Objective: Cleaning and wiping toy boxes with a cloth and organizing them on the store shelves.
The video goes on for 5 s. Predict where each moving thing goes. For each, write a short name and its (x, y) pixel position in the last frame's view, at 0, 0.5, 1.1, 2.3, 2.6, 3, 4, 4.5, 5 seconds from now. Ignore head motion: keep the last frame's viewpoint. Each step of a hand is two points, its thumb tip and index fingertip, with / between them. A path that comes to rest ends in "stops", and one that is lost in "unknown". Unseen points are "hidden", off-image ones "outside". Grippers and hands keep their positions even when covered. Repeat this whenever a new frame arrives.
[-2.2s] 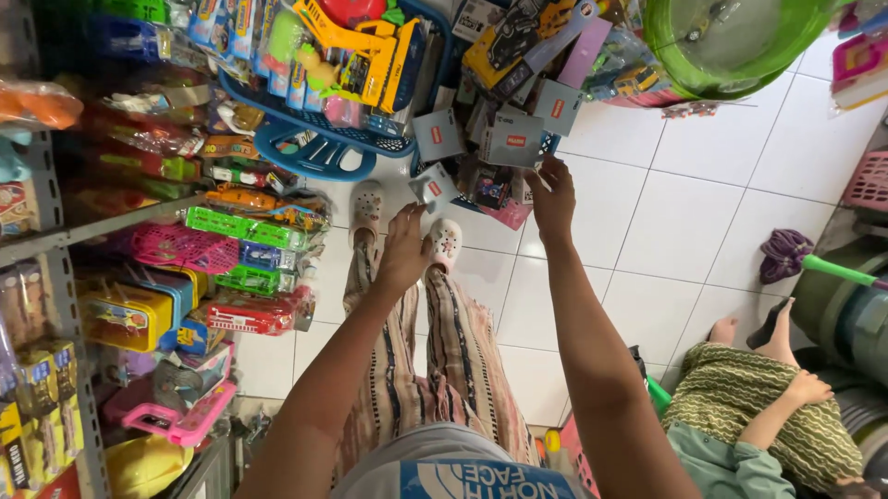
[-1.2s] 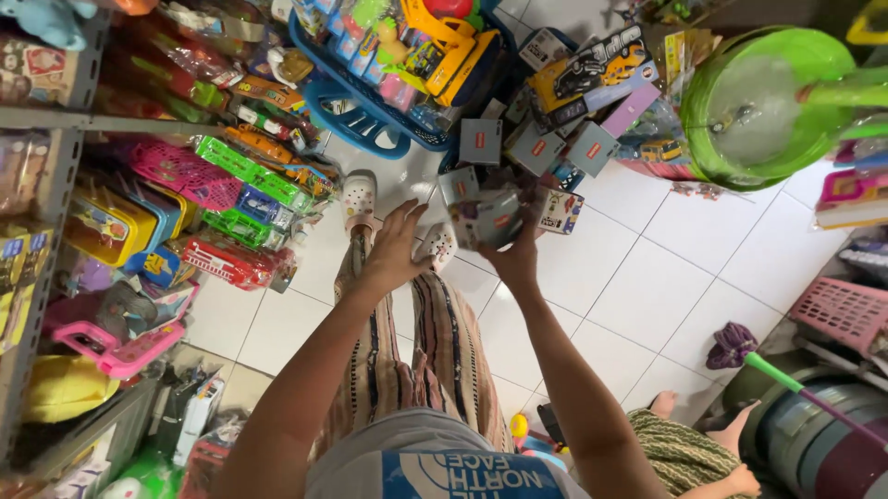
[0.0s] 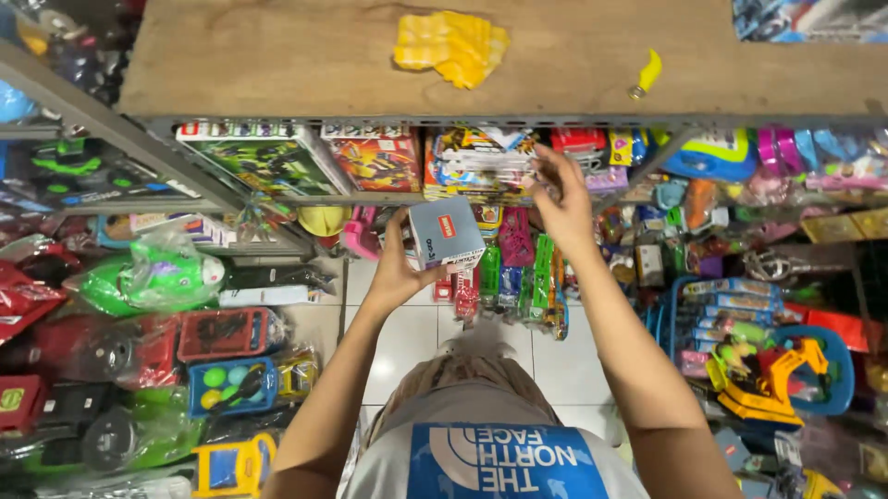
grey-topped cube toy box with purple figure: (445, 233) (375, 241) (405, 206) (378, 241) (375, 230) (375, 235) (472, 271) (490, 233) (428, 165)
yellow checked cloth: (450, 47) (450, 47) (459, 18) (406, 232) (434, 192) (423, 199) (520, 226) (549, 202) (457, 241)
left hand: (452, 271)/(410, 208) (393, 275)/(327, 226) (426, 240)/(361, 190) (392, 281)/(346, 214) (358, 246)/(316, 201) (322, 242)/(336, 199) (423, 265)/(440, 231) (449, 245)/(444, 210) (453, 209)/(397, 160)
right hand: (526, 186)/(536, 151) (439, 84)/(442, 60) (453, 38)/(465, 18) (405, 258)/(389, 217) (461, 198)/(426, 175) (430, 216)/(409, 185) (564, 266)/(516, 207) (585, 209)/(532, 186) (489, 174)/(449, 175)

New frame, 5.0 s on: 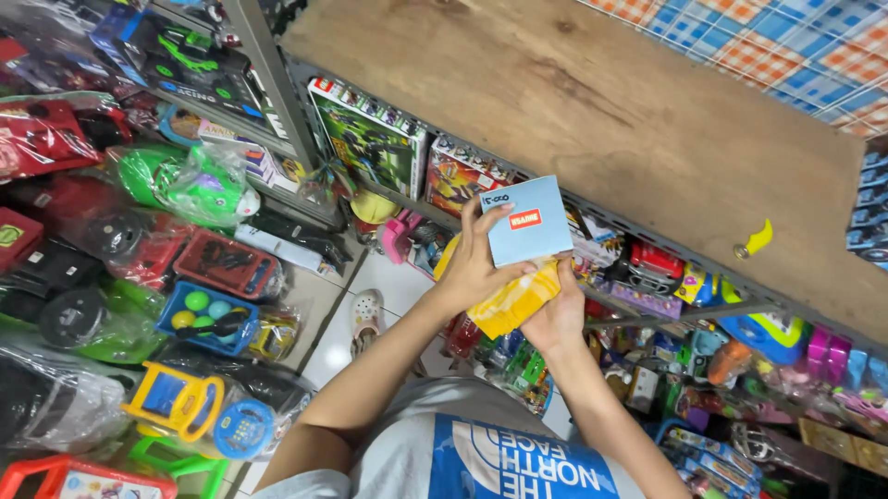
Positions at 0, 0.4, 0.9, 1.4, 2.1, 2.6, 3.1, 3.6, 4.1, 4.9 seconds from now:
grey-topped cube toy box with purple figure: (526, 222) (320, 78) (204, 98) (246, 77) outside outside outside outside outside outside
yellow checked cloth: (506, 297) (570, 124) (384, 28) (414, 110) (485, 83) stops
left hand: (532, 273)/(503, 205) (318, 86)/(276, 47) (195, 99)/(151, 66) (229, 84)/(188, 34) outside outside outside outside outside (416, 181)/(426, 163)
right hand: (572, 254)/(534, 237) (601, 90)/(572, 63) outside (431, 17)/(429, 33) (399, 1)/outside outside outside outside outside (511, 220)/(519, 214)

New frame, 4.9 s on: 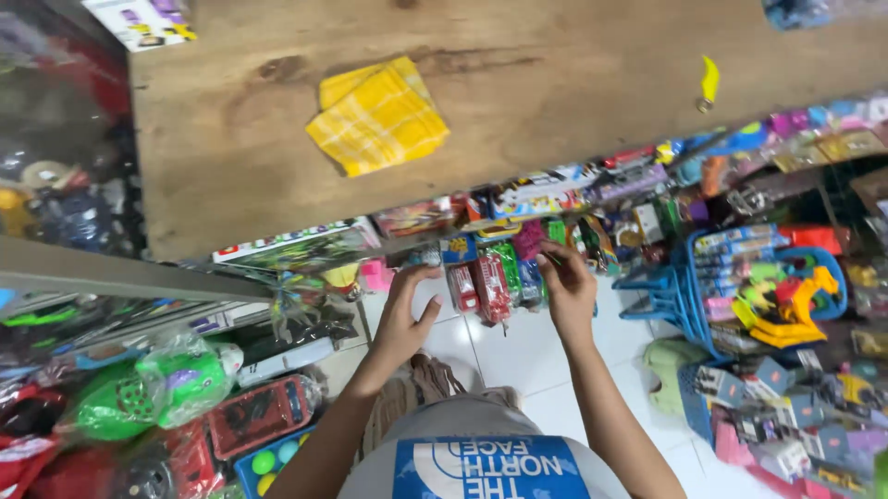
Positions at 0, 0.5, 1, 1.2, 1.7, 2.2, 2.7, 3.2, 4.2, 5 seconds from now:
grey-topped cube toy box with red figure: (767, 378) (767, 378) (767, 378) (767, 378) (767, 378) (767, 378) (791, 404) (765, 382) (521, 391) (290, 226)
left hand: (440, 297)/(435, 273) (648, 354)/(645, 310) (837, 448)/(848, 405) (845, 448)/(857, 410) (830, 434)/(834, 397) (822, 437)/(804, 401) (859, 428)/(865, 391) (824, 420)/(826, 382) outside/(561, 476) (323, 259)/(192, 235)
right hand: (543, 261)/(545, 249) (735, 398)/(752, 387) outside outside outside (822, 430)/(869, 410) (839, 428)/(884, 402) (849, 416)/(883, 386) (605, 422)/(584, 377) outside

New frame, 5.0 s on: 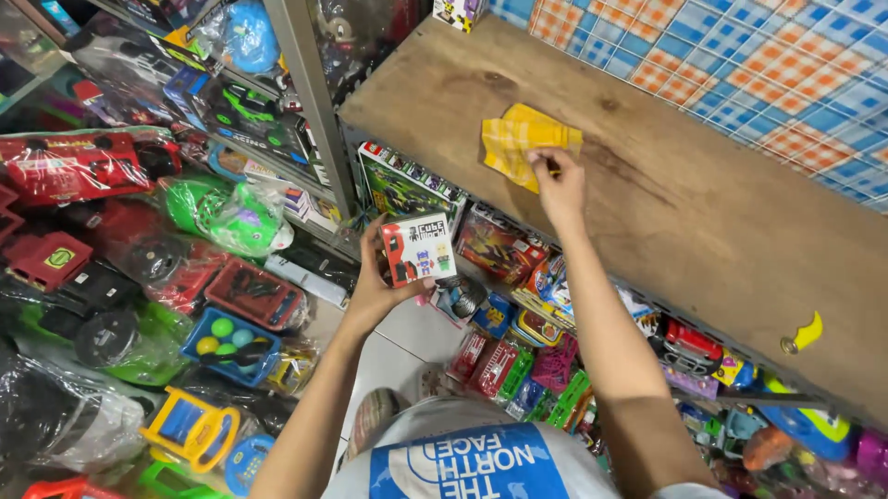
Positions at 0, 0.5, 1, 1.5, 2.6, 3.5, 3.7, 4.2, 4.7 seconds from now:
grey-topped cube toy box with red figure: (416, 249) (404, 141) (396, 114) (396, 122) (382, 116) (382, 151) (388, 163) (400, 149) (367, 147)
yellow checked cloth: (529, 144) (542, 160) (554, 166) (563, 153) (452, 187) (474, 186) (460, 154) (499, 206) (461, 182)
left hand: (428, 287)/(382, 220) (423, 197)/(379, 137) (415, 182)/(378, 119) (415, 181)/(376, 124) (408, 174)/(382, 111) (352, 128)/(399, 131) (368, 147)/(417, 156) (366, 135)/(379, 126) (381, 143)/(367, 125)
right hand: (535, 156)/(532, 154) (510, 119)/(519, 120) (508, 113)/(519, 116) (526, 123)/(547, 122) (411, 183)/(398, 162) (432, 155)/(432, 122) (392, 152)/(396, 112) (479, 166)/(457, 149) (420, 166)/(416, 139)

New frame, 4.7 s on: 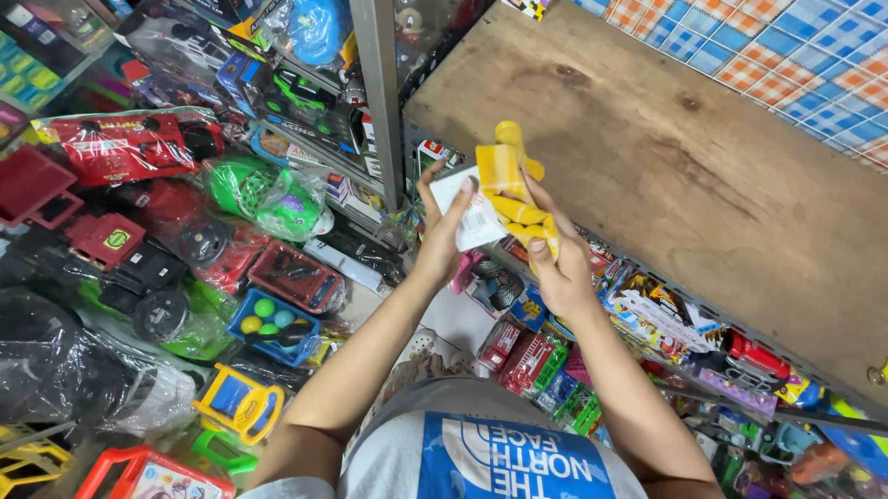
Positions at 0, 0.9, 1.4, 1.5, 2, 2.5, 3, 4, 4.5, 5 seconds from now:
grey-topped cube toy box with red figure: (470, 207) (472, 202) (486, 215) (488, 217) (485, 219) (480, 213) (481, 224) (476, 209) (472, 234) (478, 211)
yellow checked cloth: (516, 191) (518, 221) (527, 201) (511, 203) (509, 208) (511, 224) (548, 247) (520, 225) (520, 229) (487, 230)
left hand: (471, 186)/(449, 158) (445, 194)/(444, 172) (501, 248)/(470, 163) (493, 242)/(463, 160) (492, 250)/(463, 171) (490, 245)/(458, 169) (476, 258)/(445, 178) (422, 188)/(457, 171) (432, 194)/(468, 184) (436, 185)/(464, 172)
right hand: (535, 236)/(518, 191) (519, 278)/(505, 237) (509, 266)/(493, 230) (498, 271)/(483, 225) (496, 264)/(481, 230) (507, 268)/(488, 245) (579, 215)/(552, 215) (544, 240)/(524, 215) (540, 235)/(523, 203) (487, 260)/(485, 217)

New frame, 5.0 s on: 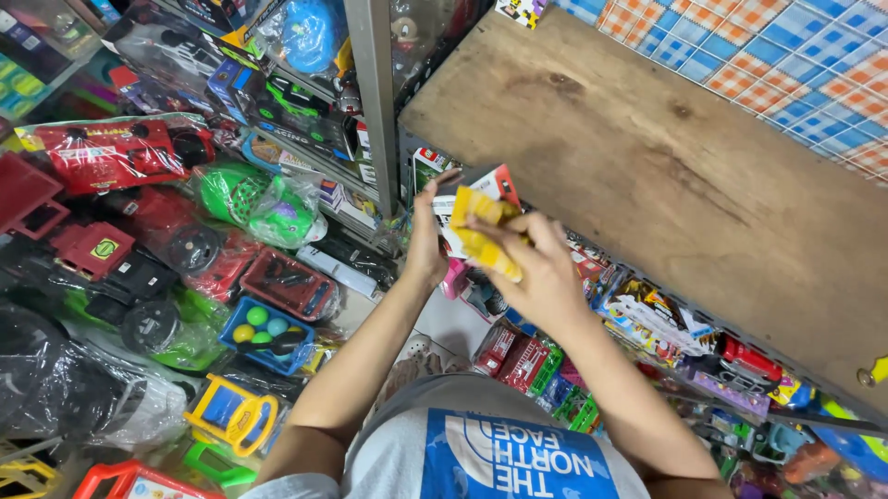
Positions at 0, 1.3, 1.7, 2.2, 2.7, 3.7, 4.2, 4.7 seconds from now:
grey-topped cube toy box with red figure: (475, 211) (481, 192) (474, 183) (464, 190) (484, 231) (482, 152) (503, 165) (569, 71)
yellow checked cloth: (486, 230) (541, 196) (525, 197) (543, 226) (506, 223) (638, 196) (647, 191) (647, 191)
left hand: (432, 185)/(460, 172) (458, 183)/(483, 188) (437, 173)/(479, 182) (436, 181)/(445, 160) (484, 262)/(486, 193) (500, 175)/(451, 144) (489, 174)/(479, 124) (492, 108)/(477, 55)
right hand: (486, 260)/(484, 217) (535, 218)/(546, 200) (522, 229)/(524, 194) (539, 231)/(547, 222) (517, 251)/(511, 219) (551, 224)/(592, 170) (511, 193)/(542, 151) (565, 108)/(598, 68)

